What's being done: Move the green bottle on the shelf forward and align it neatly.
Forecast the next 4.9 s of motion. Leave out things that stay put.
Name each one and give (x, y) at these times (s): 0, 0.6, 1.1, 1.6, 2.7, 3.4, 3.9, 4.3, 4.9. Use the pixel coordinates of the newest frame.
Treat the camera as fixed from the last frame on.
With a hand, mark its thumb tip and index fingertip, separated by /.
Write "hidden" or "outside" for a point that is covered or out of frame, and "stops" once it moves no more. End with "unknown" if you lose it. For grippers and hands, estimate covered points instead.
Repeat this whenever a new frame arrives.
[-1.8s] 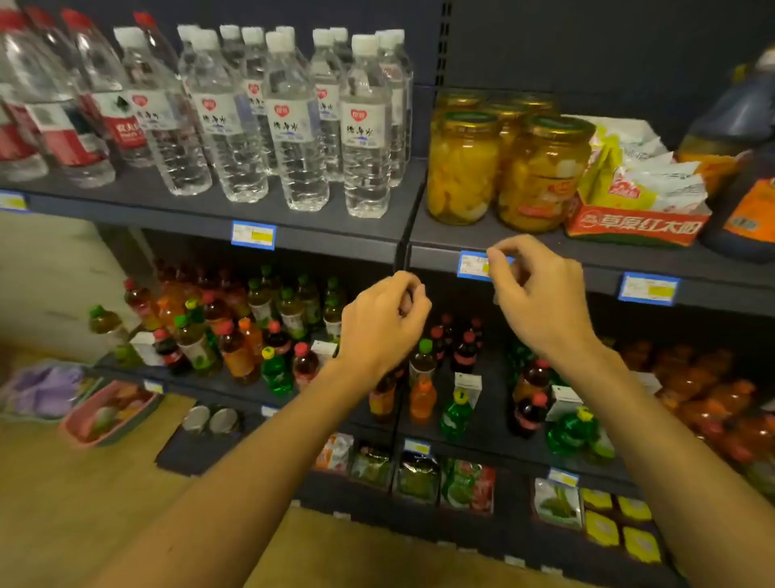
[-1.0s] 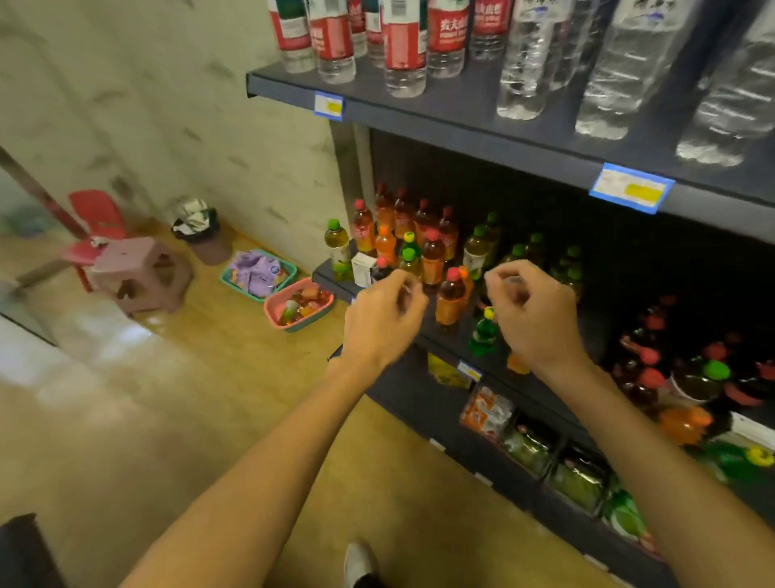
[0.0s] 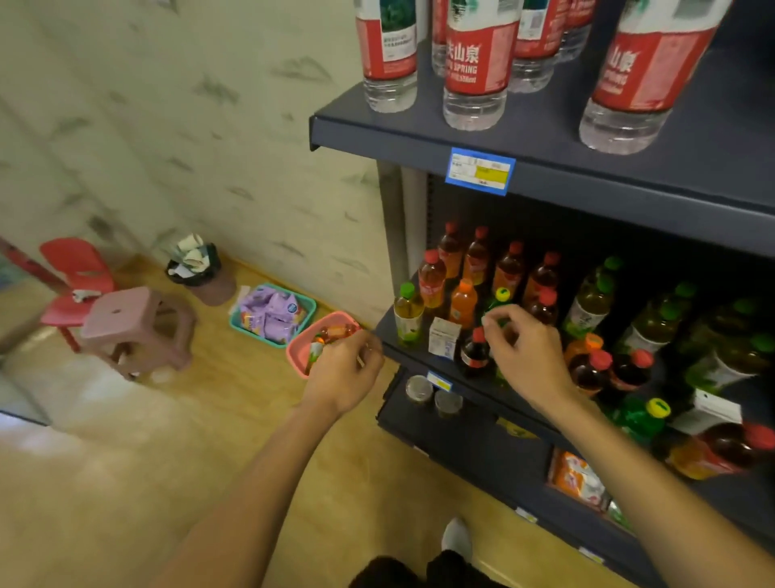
green tea bottle with green cap: (408, 313) (408, 313) (408, 323) (411, 325) (430, 382) (503, 421) (486, 412) (475, 420) (544, 411)
brown iced tea bottle with red cap: (587, 373) (587, 373) (587, 373) (587, 373) (587, 373) (587, 373) (573, 380) (570, 390) (589, 513)
left hand: (376, 349)/(380, 352) (383, 293)/(387, 292) (413, 299)/(421, 273) (407, 307)/(419, 290) (445, 361)/(439, 345) (533, 397)/(513, 382) (518, 388)/(499, 371) (510, 402)/(487, 382) (579, 393)/(555, 385)
right hand: (485, 319)/(482, 320) (465, 301)/(464, 301) (481, 326)/(482, 326) (485, 317)/(485, 317) (570, 408)/(576, 407) (598, 352)/(617, 343) (584, 357)/(605, 347) (575, 376)/(599, 364) (599, 504)/(618, 499)

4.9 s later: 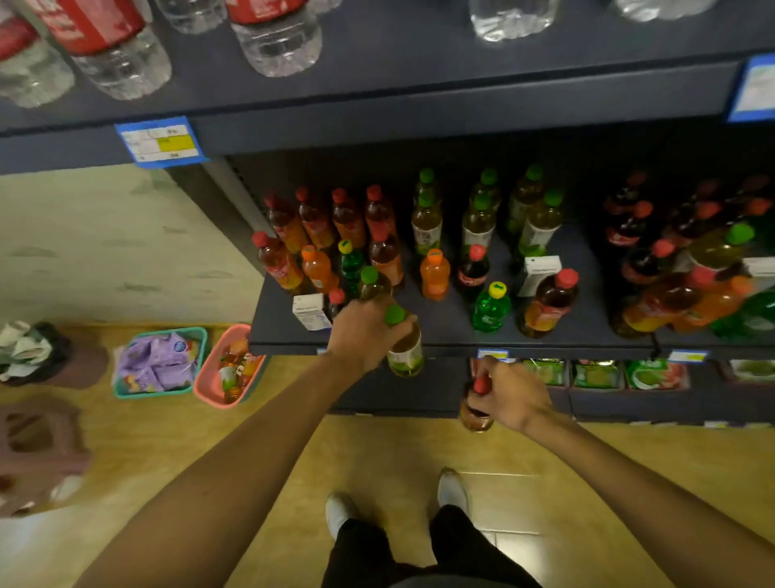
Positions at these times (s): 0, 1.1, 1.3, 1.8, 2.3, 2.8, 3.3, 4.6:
green tea bottle with green cap: (403, 343) (438, 305) (438, 302) (428, 300) stops
brown iced tea bottle with red cap: (477, 405) (510, 402) (496, 393) (420, 356) (305, 331) (251, 308) (230, 308) (266, 302)
left hand: (413, 317)/(394, 318) (448, 283)/(433, 270) (445, 289)/(433, 265) (337, 307)/(336, 308) (213, 326)/(221, 325) (173, 330)/(183, 327) (160, 344)/(172, 341) (172, 365)/(183, 363)
right hand: (469, 399)/(482, 386) (502, 396)/(516, 381) (487, 383)/(500, 371) (422, 309)/(429, 315) (301, 251)/(304, 269) (205, 291)/(203, 278) (200, 292)/(212, 283) (238, 286)/(249, 265)

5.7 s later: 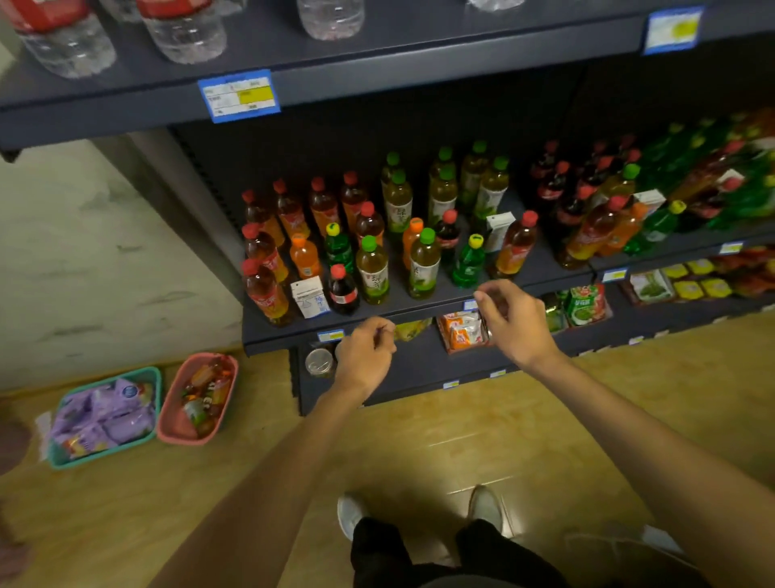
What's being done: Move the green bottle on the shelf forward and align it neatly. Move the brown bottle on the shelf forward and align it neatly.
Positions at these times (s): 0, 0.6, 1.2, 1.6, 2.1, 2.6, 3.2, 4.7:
small cola bottle with red cap: (343, 290) (343, 290) (343, 290) (343, 290) (346, 291) (343, 318) (484, 314) (687, 258)
left hand: (388, 325)/(397, 330) (471, 331)/(477, 332) (331, 311)/(335, 311) (342, 269)/(333, 248) (346, 278)/(339, 260) (345, 298)/(326, 285) (508, 295)/(488, 289) (745, 228)/(718, 225)
right hand: (478, 292)/(479, 294) (563, 286)/(558, 286) (449, 251)/(450, 253) (444, 241)/(446, 243) (469, 251)/(471, 254) (426, 254)/(424, 259) (542, 240)/(537, 245) outside

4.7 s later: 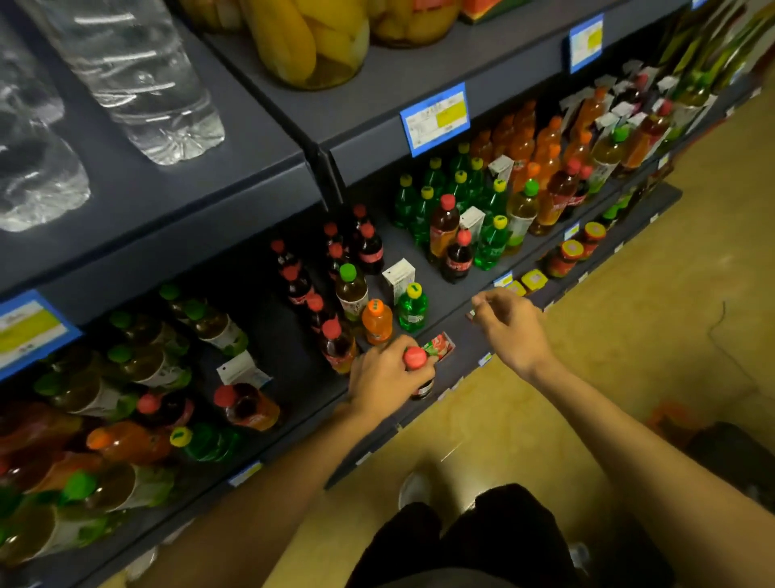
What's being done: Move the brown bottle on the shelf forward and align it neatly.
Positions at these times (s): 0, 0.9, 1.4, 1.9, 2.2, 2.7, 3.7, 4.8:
small cola bottle with red cap: (419, 372) (343, 416) (320, 424) (349, 360) (345, 344) (346, 346) hidden hidden
brown iced tea bottle with red cap: (339, 348) (339, 348) (350, 356) (416, 366) (440, 360) (451, 350) (359, 424) outside
left hand: (433, 360)/(416, 353) (344, 398)/(326, 407) (321, 404)/(303, 410) (351, 338)/(336, 345) (352, 329)/(341, 336) (349, 330)/(337, 340) (298, 480)/(298, 468) outside
right hand: (474, 296)/(471, 307) (326, 336)/(315, 306) (345, 353)/(350, 335) (414, 361)/(420, 337) (442, 350)/(440, 340) (451, 341)/(451, 333) (319, 381)/(340, 378) outside

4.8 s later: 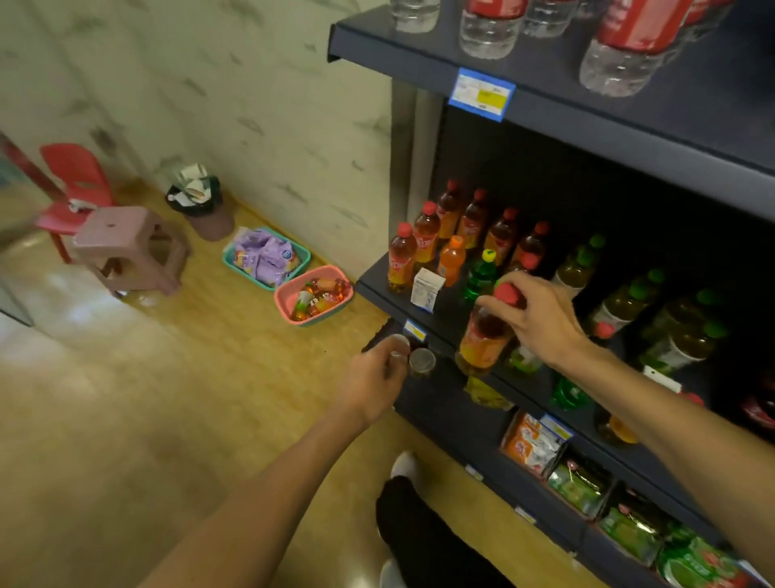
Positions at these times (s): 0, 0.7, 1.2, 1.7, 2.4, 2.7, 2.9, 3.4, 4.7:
brown iced tea bottle with red cap: (487, 331) (450, 286) (457, 288) (453, 292) (459, 289) stops
left hand: (402, 358)/(411, 351) (407, 277)/(415, 275) (396, 273)/(405, 272) (403, 266)/(414, 266) (424, 272)/(436, 272) (429, 266)/(438, 264) (423, 265)/(432, 262) (406, 262)/(415, 261) (428, 256)/(436, 257)
right hand: (480, 297)/(498, 297) (457, 272)/(458, 258) (455, 274)/(455, 266) (455, 274)/(454, 264) (553, 275)/(556, 269) (538, 278)/(541, 273) (519, 281)/(525, 276) (488, 285)/(503, 275) (486, 283)/(507, 284)

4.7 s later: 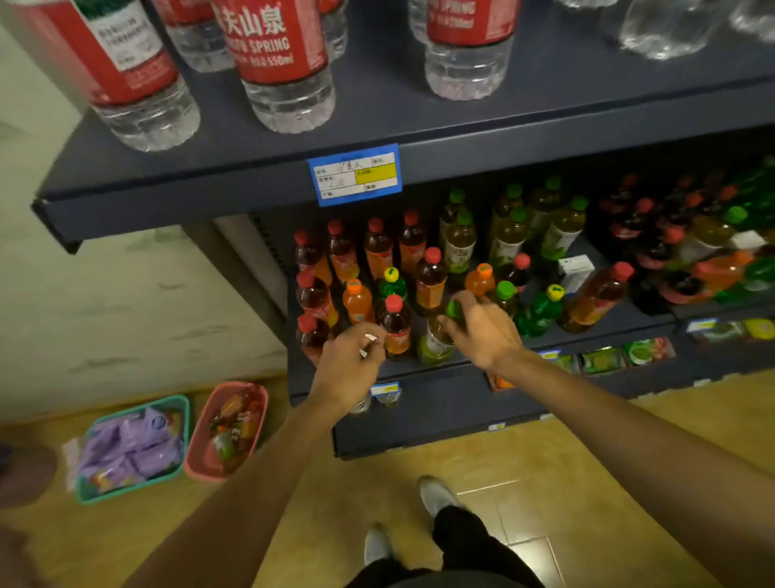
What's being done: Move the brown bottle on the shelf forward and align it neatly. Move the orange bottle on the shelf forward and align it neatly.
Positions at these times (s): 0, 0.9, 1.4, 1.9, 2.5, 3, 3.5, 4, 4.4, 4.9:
green tea bottle with green cap: (441, 336) (663, 350) (712, 311) (741, 308) (673, 289) (621, 291) (623, 292) (626, 285) stops
brown iced tea bottle with red cap: (597, 297) (597, 297) (610, 290) (597, 307) (604, 374) (528, 404) (496, 390) (458, 346) (442, 335) (443, 328)
left hand: (376, 342)/(391, 340) (581, 321)/(590, 318) (650, 284)/(636, 256) (634, 291)/(621, 269) (652, 354)/(623, 335) (574, 390)/(550, 374) (528, 372)/(512, 358) (481, 331)/(470, 321) (458, 314)/(447, 300) (456, 306)/(448, 289)
right hand: (443, 316)/(454, 300) (671, 327)/(687, 317) (715, 299)/(715, 279) (740, 299)/(739, 279) (675, 284)/(673, 267) (621, 285)/(615, 267) (625, 281)/(621, 260) (620, 295)/(632, 255) (586, 313)/(591, 271) (572, 318)/(564, 282)

